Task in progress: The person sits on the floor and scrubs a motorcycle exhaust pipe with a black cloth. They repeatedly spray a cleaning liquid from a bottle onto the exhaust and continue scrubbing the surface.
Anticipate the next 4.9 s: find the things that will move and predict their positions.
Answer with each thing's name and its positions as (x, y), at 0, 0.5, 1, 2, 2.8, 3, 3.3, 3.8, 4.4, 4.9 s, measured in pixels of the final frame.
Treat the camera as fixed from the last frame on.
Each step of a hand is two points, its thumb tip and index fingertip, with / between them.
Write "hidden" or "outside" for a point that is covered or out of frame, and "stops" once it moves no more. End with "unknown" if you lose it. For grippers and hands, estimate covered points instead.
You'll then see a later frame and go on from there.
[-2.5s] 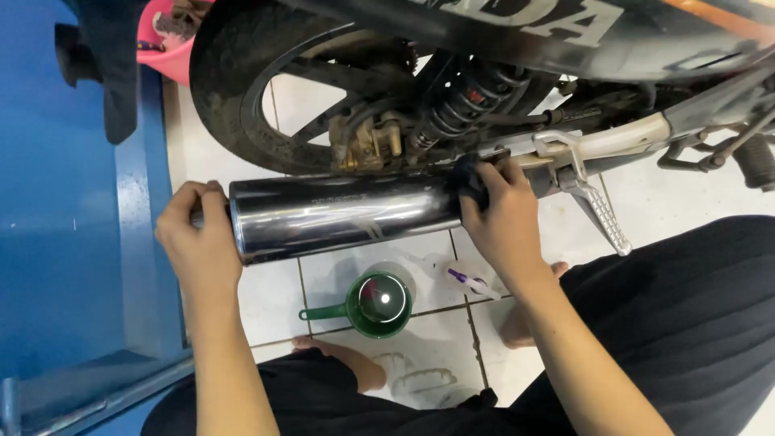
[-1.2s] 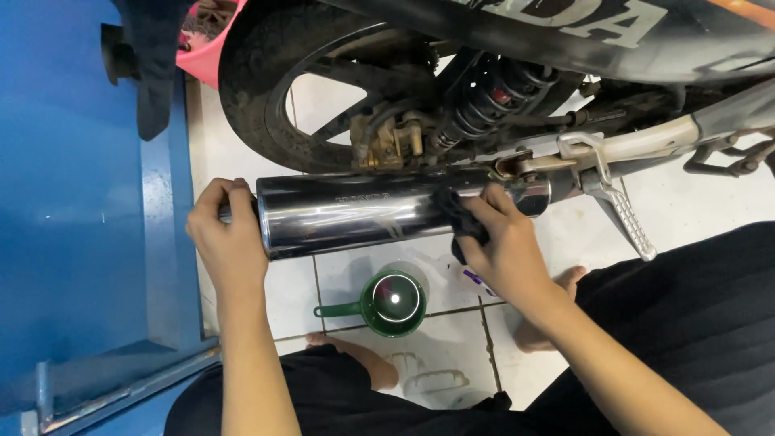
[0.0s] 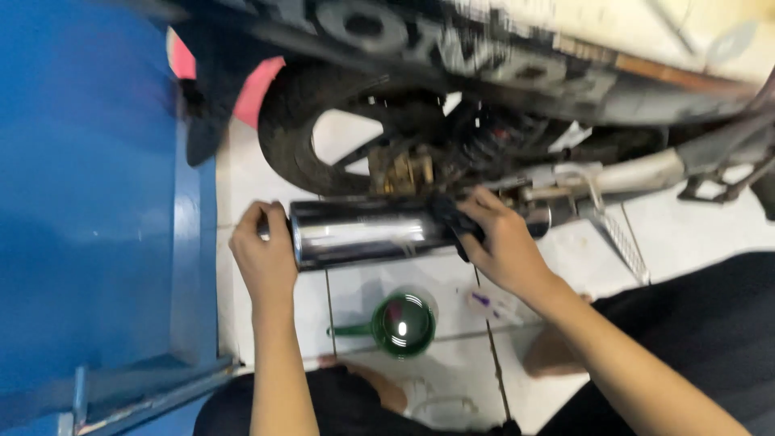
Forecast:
black cloth: (454, 220) (451, 211) (430, 213) (389, 228) (383, 224) (345, 228) (359, 211) (324, 236) (381, 230) (398, 218)
right hand: (462, 235)/(449, 213) (458, 229)/(451, 203) (444, 221)/(422, 198) (413, 250)/(384, 231) (396, 239)/(379, 216) (360, 239)/(340, 217) (369, 223)/(352, 195) (343, 258)/(321, 222) (392, 249)/(380, 225) (406, 228)/(396, 204)

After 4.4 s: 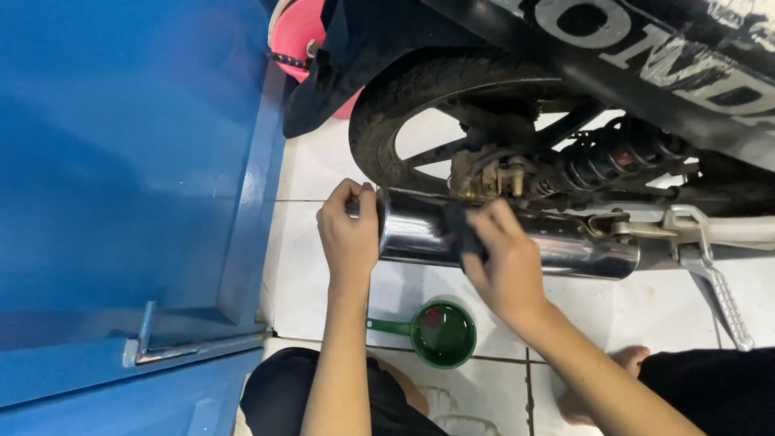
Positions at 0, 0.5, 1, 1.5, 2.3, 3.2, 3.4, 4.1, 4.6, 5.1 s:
black cloth: (461, 231) (479, 223) (488, 250) (537, 239) (572, 258) (581, 284) (599, 269) (608, 275) (611, 270) (598, 269)
left hand: (365, 190)/(372, 213) (370, 188)/(371, 210) (367, 191)/(370, 212) (366, 193)/(368, 209) (359, 193)/(364, 213) (355, 194)/(359, 216) (352, 200)/(360, 213) stops
right hand: (468, 253)/(461, 226) (484, 235)/(481, 208) (501, 273)/(482, 237) (541, 256)/(536, 229) (572, 274)/(571, 251) (580, 290)/(571, 254) (601, 279)/(603, 247) (598, 286)/(615, 253) (607, 286)/(617, 260) (592, 287)/(609, 257)

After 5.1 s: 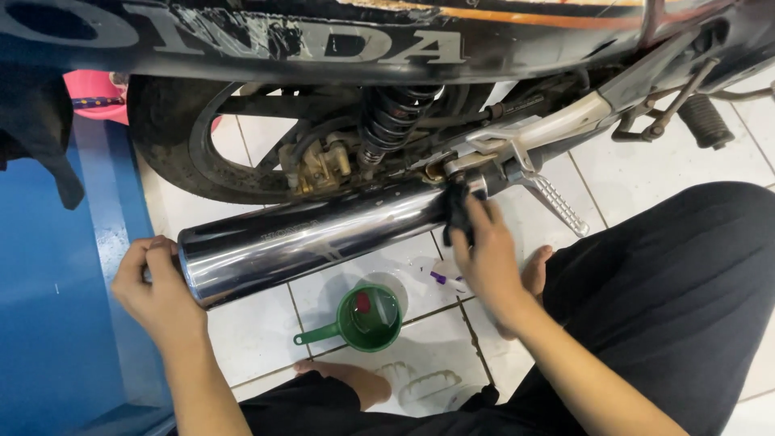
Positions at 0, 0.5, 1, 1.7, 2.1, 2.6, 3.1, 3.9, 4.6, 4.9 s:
black cloth: (457, 211) (451, 208) (439, 210) (429, 201) (416, 204) (405, 221) (411, 195) (370, 206) (337, 209) (323, 218)
right hand: (457, 230)/(463, 195) (454, 227)/(454, 193) (435, 228)/(444, 194) (426, 216)/(431, 178) (418, 223)/(421, 208) (409, 249)/(408, 212) (413, 213)/(416, 182) (375, 224)/(381, 194) (342, 226)/(341, 196) (331, 249)/(328, 214)

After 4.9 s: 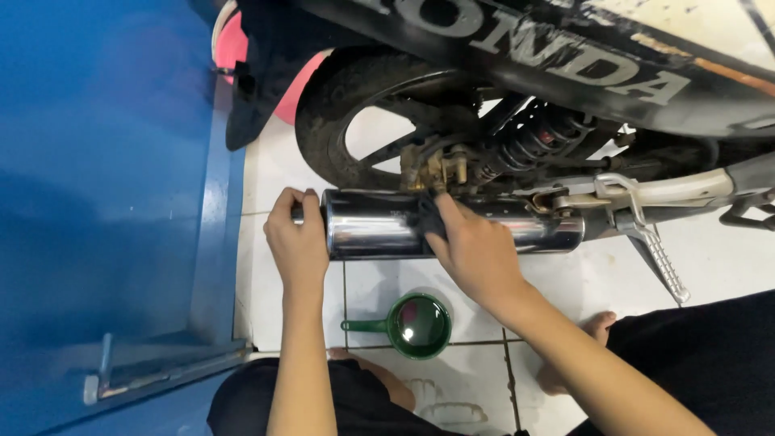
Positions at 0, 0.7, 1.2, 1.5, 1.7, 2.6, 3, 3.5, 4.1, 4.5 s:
black cloth: (430, 217) (385, 214) (374, 238) (380, 253) (355, 276) (375, 287) (403, 286) (439, 279) (435, 251) (435, 249)
right hand: (430, 246)/(435, 214) (385, 236)/(387, 204) (377, 266)/(381, 226) (385, 267)/(389, 248) (357, 291)/(350, 256) (376, 291)/(370, 274) (403, 293)/(406, 268) (443, 286)/(442, 261) (433, 272)/(423, 239) (438, 270)/(418, 243)

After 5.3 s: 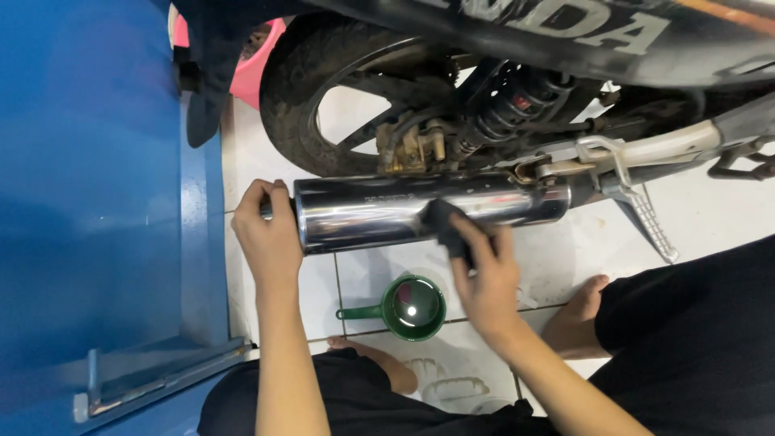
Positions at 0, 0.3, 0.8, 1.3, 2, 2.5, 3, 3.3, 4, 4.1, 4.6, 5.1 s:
black cloth: (451, 230) (460, 234) (456, 234) (467, 250) (487, 237) (493, 240) (534, 231) (536, 238) (544, 236) (561, 227) (544, 233) (536, 234)
left hand: (278, 187)/(287, 206) (279, 185)/(286, 205) (276, 187)/(288, 209) (277, 189)/(284, 204) (274, 192)/(285, 211) (272, 194)/(282, 210) (276, 193)/(286, 213) (271, 194)/(283, 216) (271, 193)/(282, 215) (273, 192)/(284, 215) (264, 186)/(269, 193) (537, 322)/(476, 268)
right hand: (459, 252)/(455, 219) (463, 240)/(469, 220) (453, 243)/(461, 236) (463, 257)/(464, 236) (482, 248)/(486, 224) (490, 249)/(494, 227) (529, 233)/(539, 212) (527, 240)/(536, 218) (529, 242)/(539, 220) (556, 226)/(564, 206) (528, 237)/(544, 212) (526, 243)/(535, 215)

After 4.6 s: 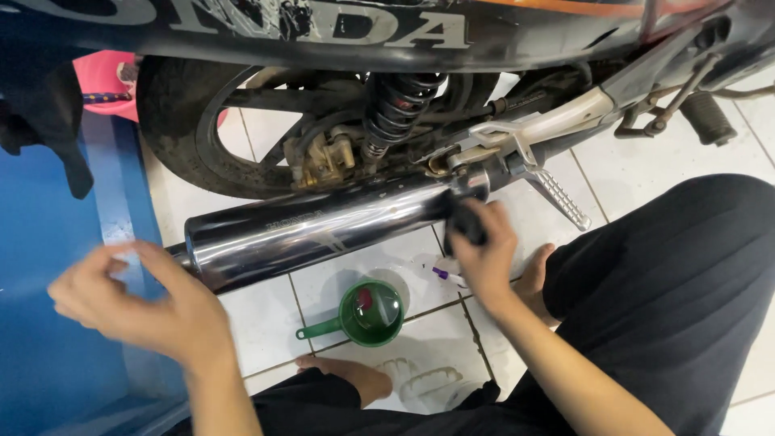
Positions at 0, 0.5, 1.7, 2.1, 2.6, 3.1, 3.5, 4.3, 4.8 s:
black cloth: (465, 223) (458, 225) (458, 216) (476, 208) (480, 206) (482, 205) (448, 215) (446, 225) (456, 204)
spray bottle with purple nozzle: (447, 274) (447, 274) (453, 303) (443, 295) (442, 285) (446, 281) (439, 283) (454, 287) (458, 290)
left hand: (125, 245)/(135, 250) (484, 307)/(419, 265) (451, 287)/(456, 275) (443, 263)/(455, 273) (448, 249)/(455, 275) (450, 247)/(454, 258) (444, 261)/(441, 253) (468, 300)/(448, 272) (476, 300)/(453, 278)
right hand: (451, 229)/(461, 202) (451, 236)/(453, 207) (453, 231)/(461, 209) (474, 214)/(480, 205) (477, 208)/(480, 208) (480, 208)/(482, 206) (443, 230)/(455, 208) (438, 239)/(445, 218) (451, 216)/(456, 202)

